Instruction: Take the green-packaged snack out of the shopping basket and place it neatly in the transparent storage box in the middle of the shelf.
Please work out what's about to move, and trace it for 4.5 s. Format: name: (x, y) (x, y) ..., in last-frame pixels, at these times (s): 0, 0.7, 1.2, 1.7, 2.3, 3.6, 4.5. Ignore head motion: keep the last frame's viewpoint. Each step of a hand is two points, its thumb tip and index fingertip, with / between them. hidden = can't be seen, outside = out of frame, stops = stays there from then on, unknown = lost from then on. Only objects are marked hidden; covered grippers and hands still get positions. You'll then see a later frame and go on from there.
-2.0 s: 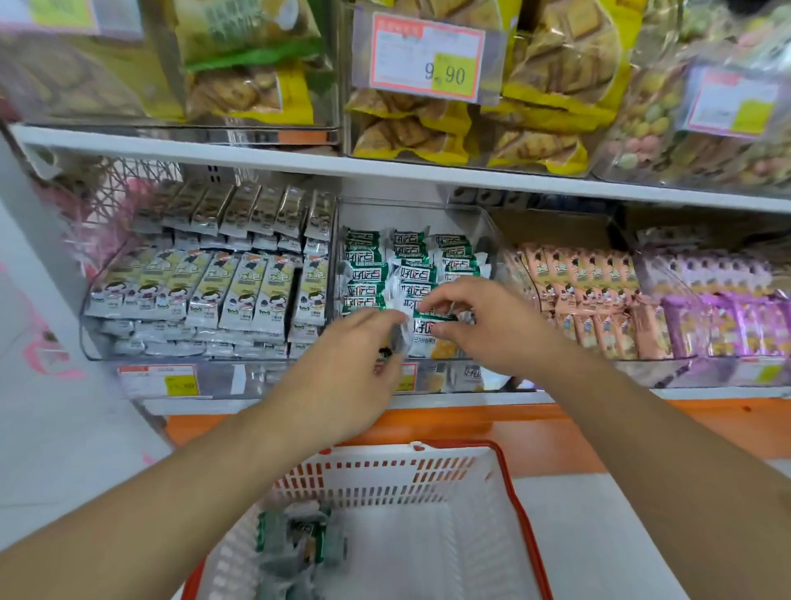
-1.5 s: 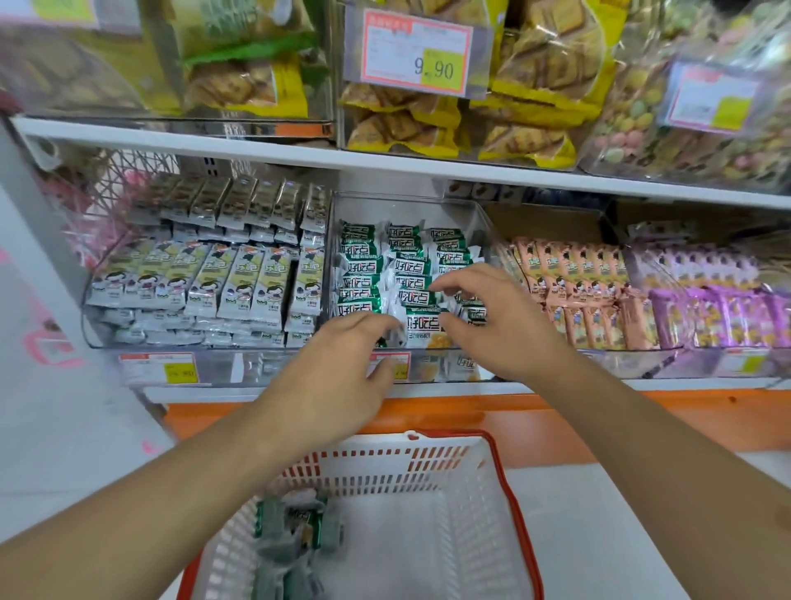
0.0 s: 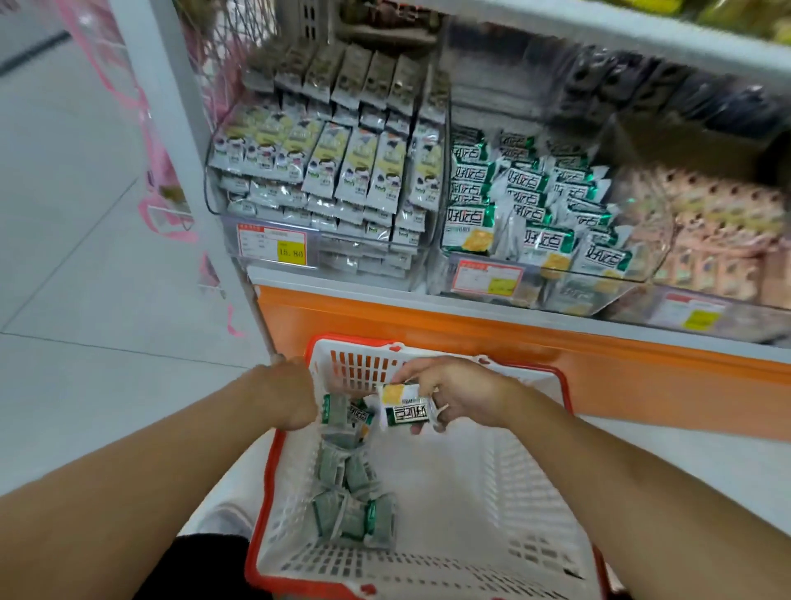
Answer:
green and white snack packet: (404, 405) (476, 216) (483, 226) (474, 235) stops
green and white snack packet: hidden hidden hidden hidden hidden (523, 293) (577, 121)
left hand: (316, 401)/(299, 371) (489, 233)/(490, 239) (461, 272)/(460, 268) (449, 274)/(451, 273) (323, 378)/(291, 356) (530, 302)/(514, 271) (579, 122)/(552, 114)
right hand: (423, 395)/(394, 389) (483, 243)/(499, 190) (494, 229)/(483, 201) (486, 229)/(474, 197) (390, 425)/(383, 391) (544, 321)/(586, 308) (632, 211)/(680, 156)

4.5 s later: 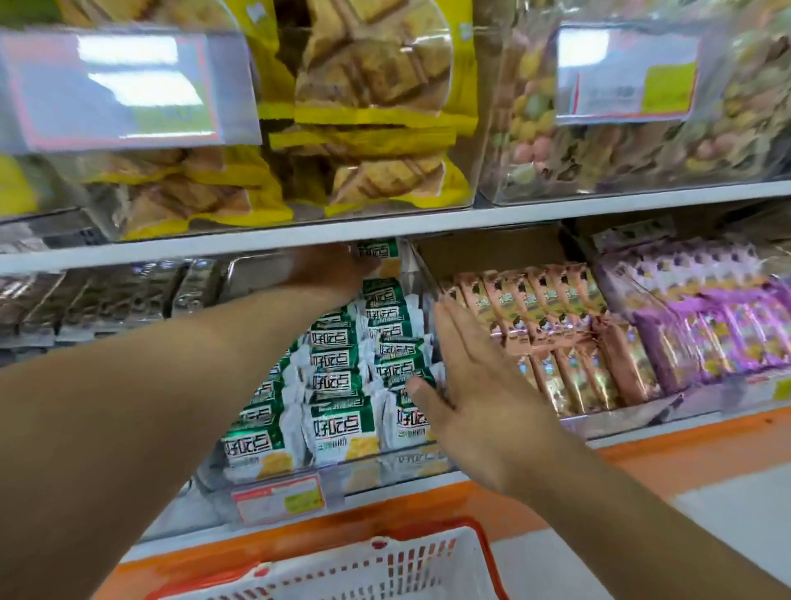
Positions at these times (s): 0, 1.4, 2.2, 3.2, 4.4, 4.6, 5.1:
green and white snack packet: hidden hidden outside (320, 300) (328, 267) stops
left hand: (376, 259)/(356, 254) outside outside (306, 307)/(297, 295) (313, 287)/(314, 263) (267, 437)/(282, 423) outside
right hand: (411, 370)/(445, 292) outside outside (406, 374)/(425, 303) (398, 387)/(421, 311) (342, 474)/(354, 427) outside

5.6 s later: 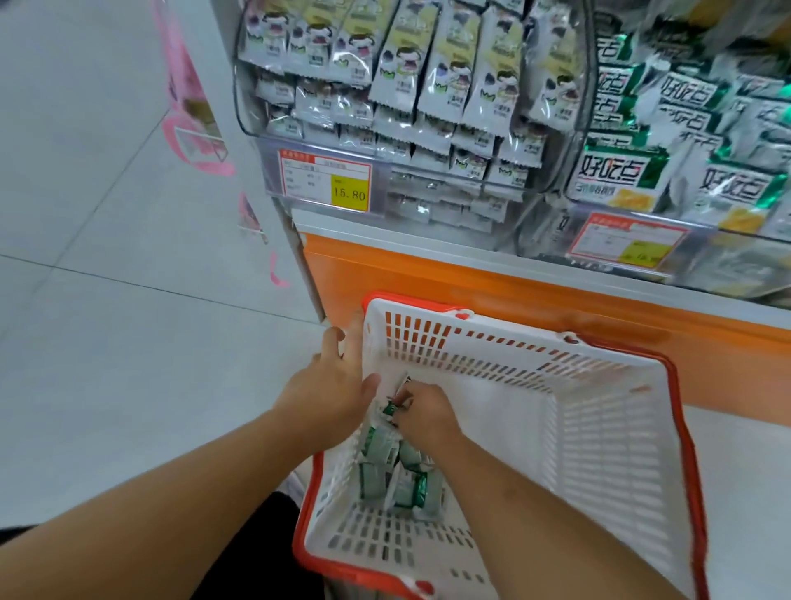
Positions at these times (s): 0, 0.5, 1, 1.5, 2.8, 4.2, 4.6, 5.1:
green and white snack packet: (397, 401) (490, 404) (684, 200) (694, 22) outside stops
green and white snack packet: hidden hidden hidden hidden hidden (533, 405) outside outside
left hand: (379, 372)/(362, 308) (462, 343)/(450, 354) (694, 234)/(646, 216) (655, 126)/(691, 86) (632, 228)/(661, 210) (506, 366)/(481, 384) outside outside
right hand: (400, 416)/(392, 410) (512, 399)/(497, 387) (746, 222)/(781, 137) (686, 68)/outside (696, 63)/(709, 27) (566, 448)/(535, 383) outside outside

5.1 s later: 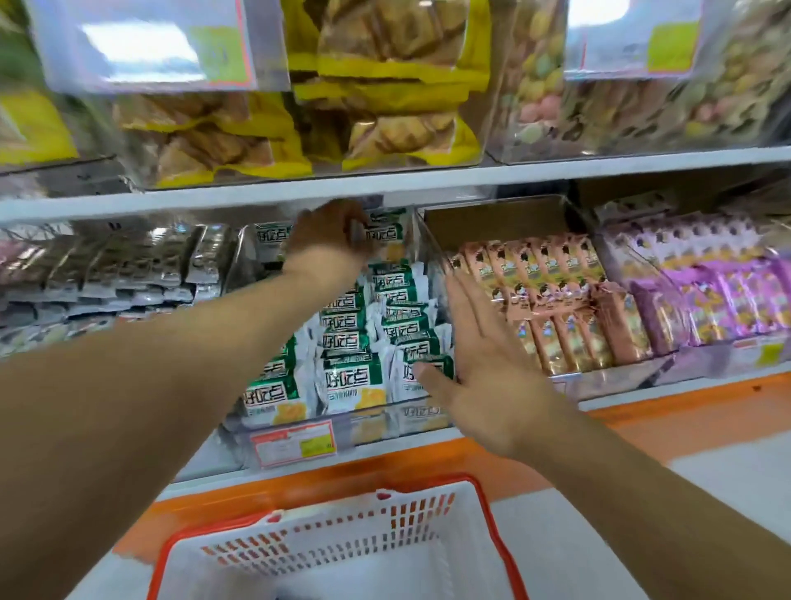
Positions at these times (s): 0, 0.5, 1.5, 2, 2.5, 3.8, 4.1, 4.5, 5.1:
green and white snack packet: (357, 231) (345, 236) (320, 244) (320, 244) (320, 244) hidden hidden hidden hidden
green and white snack packet: outside outside outside outside outside (329, 244) (334, 243) (334, 244) (332, 251)
left hand: (380, 242)/(366, 230) (389, 241)/(373, 221) outside outside (210, 593)/(227, 553) (347, 248)/(316, 235) (341, 245)/(321, 231) (353, 254)/(324, 236) (263, 559)/(272, 542)
right hand: (414, 358)/(456, 270) (413, 360)/(454, 268) outside outside outside/(267, 573) (405, 348)/(449, 272) (403, 350)/(447, 274) (398, 355)/(442, 275) (332, 497)/(337, 488)

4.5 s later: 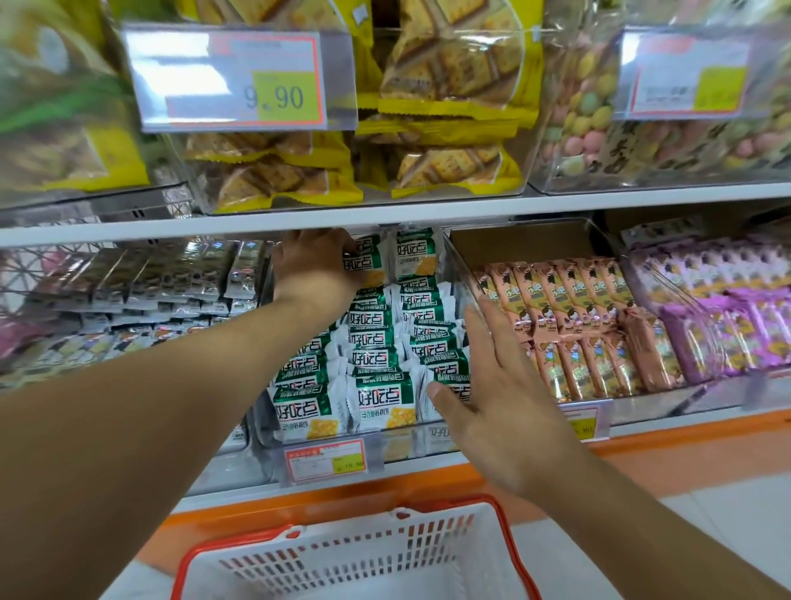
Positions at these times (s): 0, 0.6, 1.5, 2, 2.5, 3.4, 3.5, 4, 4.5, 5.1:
green and white snack packet: hidden hidden outside outside (322, 358) (305, 266) (307, 266) (314, 265) (304, 266) (304, 266)
left hand: (382, 272)/(352, 254) (296, 579)/(305, 562) outside outside (320, 372)/(307, 323) (306, 276)/(290, 247) (314, 274)/(293, 247) (320, 270)/(300, 251) (310, 383)/(317, 331) outside
right hand: (430, 376)/(474, 298) (364, 519)/(368, 509) outside outside (386, 417)/(361, 358) (437, 388)/(482, 298) (436, 387)/(481, 297) (434, 387)/(482, 297) (434, 414)/(454, 341) outside

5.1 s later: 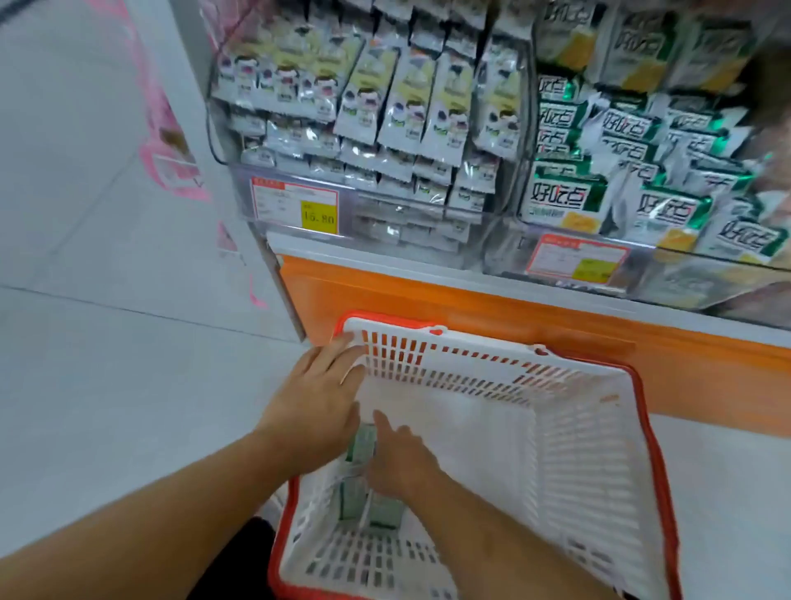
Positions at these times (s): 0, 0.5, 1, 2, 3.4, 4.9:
green and white snack packet: (361, 444) (371, 448) (542, 370) (752, 110) (731, 69) (731, 69)
left hand: (359, 404)/(364, 364) (358, 403)/(356, 374) (524, 373)/(532, 363) (761, 99)/(763, 60) (621, 300)/(626, 294) (601, 382)/(613, 340)
right hand: (363, 465)/(377, 407) (368, 457)/(380, 435) (544, 410)/(525, 339) (746, 260)/outside (695, 295)/(703, 252) (597, 417)/(584, 365)

